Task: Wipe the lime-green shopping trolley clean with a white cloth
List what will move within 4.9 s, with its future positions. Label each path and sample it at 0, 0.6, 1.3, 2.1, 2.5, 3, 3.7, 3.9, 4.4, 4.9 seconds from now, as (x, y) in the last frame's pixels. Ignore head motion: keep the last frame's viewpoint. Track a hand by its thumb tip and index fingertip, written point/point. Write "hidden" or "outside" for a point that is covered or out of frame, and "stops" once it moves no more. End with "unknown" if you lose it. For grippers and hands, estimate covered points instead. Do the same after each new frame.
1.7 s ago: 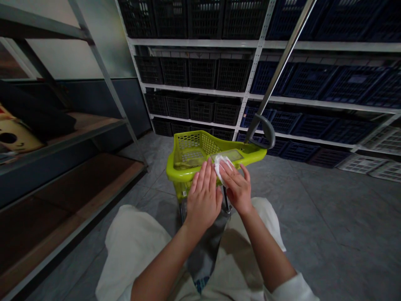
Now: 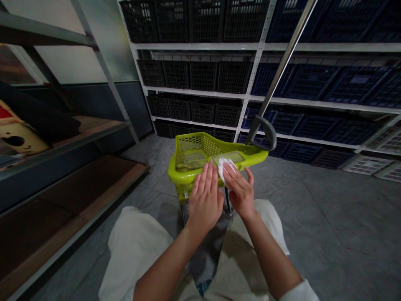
white cloth: (225, 167) (234, 164) (252, 163) (222, 168) (231, 164) (235, 163) (229, 165) (248, 161) (239, 162) (229, 164)
right hand: (234, 184)/(222, 170) (240, 183)/(229, 167) (250, 180)/(246, 159) (230, 186)/(218, 170) (237, 183)/(228, 163) (240, 184)/(231, 162) (237, 185)/(225, 167) (247, 179)/(241, 158) (243, 181)/(235, 159) (236, 185)/(227, 162)

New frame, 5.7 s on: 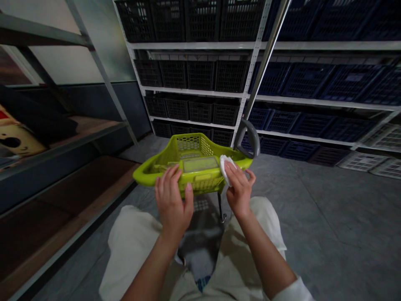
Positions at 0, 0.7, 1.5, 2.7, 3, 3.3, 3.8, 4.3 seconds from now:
white cloth: (226, 166) (222, 170) (238, 164) (227, 169) (245, 168) (228, 170) (231, 168) (246, 167)
left hand: (188, 184)/(184, 168) (219, 190)/(217, 166) (221, 188)/(219, 165) stops
right hand: (234, 187)/(223, 163) (233, 189)/(220, 170) (240, 188)/(228, 168) (231, 188)/(220, 173) (248, 187)/(242, 168) (231, 188)/(221, 174) (236, 186)/(227, 171) (247, 183)/(240, 165)

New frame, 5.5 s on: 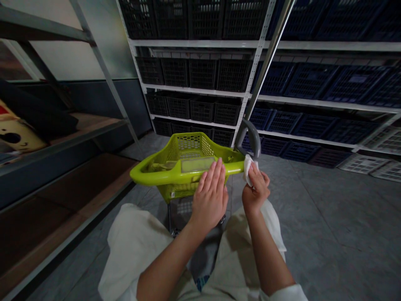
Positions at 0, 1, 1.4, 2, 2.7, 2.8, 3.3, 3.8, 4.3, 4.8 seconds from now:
white cloth: (249, 167) (245, 166) (232, 169) (235, 169) (249, 166) (243, 166) (239, 166) (232, 168) stops
right hand: (251, 183)/(244, 166) (249, 184)/(239, 167) (237, 187)/(226, 174) (241, 186)/(230, 171) (252, 184)/(244, 164) (247, 185)/(238, 166) (245, 187)/(235, 167) (241, 187)/(230, 169) stops

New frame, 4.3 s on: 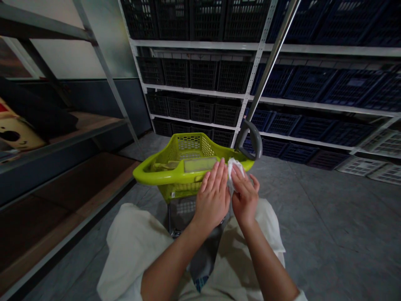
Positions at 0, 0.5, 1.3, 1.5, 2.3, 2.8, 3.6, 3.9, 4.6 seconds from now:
white cloth: (234, 168) (232, 170) (242, 165) (241, 166) (234, 169) (233, 170) (233, 167) (251, 165) (241, 166)
right hand: (241, 186)/(232, 170) (240, 187)/(230, 171) (245, 184)/(237, 167) (246, 185)/(237, 169) (240, 186)/(232, 169) (238, 186)/(230, 171) (238, 184)/(230, 169) (250, 181)/(244, 164) (245, 184)/(236, 169)

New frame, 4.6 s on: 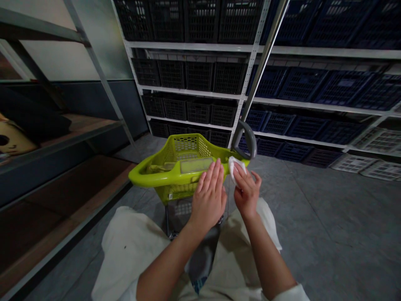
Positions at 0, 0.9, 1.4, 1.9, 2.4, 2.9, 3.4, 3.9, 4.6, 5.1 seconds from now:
lime-green shopping trolley: (190, 164) (190, 164) (190, 164) (190, 164) (191, 164) (191, 164) (191, 164) (191, 163) (192, 160) (200, 160)
white cloth: (236, 166) (242, 166) (241, 165) (229, 168) (230, 168) (241, 167) (252, 169) (244, 154) (210, 162) (193, 168)
right hand: (240, 184)/(231, 169) (242, 182)/(234, 166) (243, 182)/(235, 166) (237, 183)/(228, 167) (238, 183)/(227, 171) (243, 184)/(234, 169) (247, 178)/(248, 165) (250, 158)/(248, 157) (216, 174)/(208, 163) (199, 179)/(188, 166)

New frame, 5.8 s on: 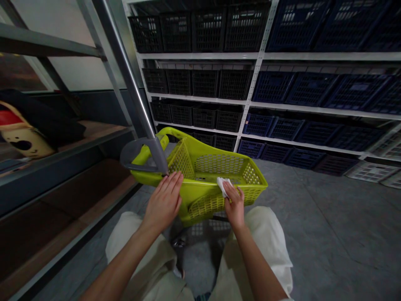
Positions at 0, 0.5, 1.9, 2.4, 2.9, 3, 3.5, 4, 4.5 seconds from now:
white cloth: (224, 185) (181, 180) (182, 181) (189, 182) (214, 185) (200, 184) (214, 186) (182, 184) (207, 184)
left hand: (178, 194)/(186, 175) (176, 195)/(179, 174) (176, 197)/(175, 175) stops
right hand: (228, 197)/(221, 183) (185, 191)/(178, 174) (187, 192)/(179, 177) (196, 195)/(189, 178) (215, 197)/(209, 180) (203, 195)/(197, 179) (217, 198)/(210, 182) (187, 198)/(179, 178) (210, 200)/(203, 180)

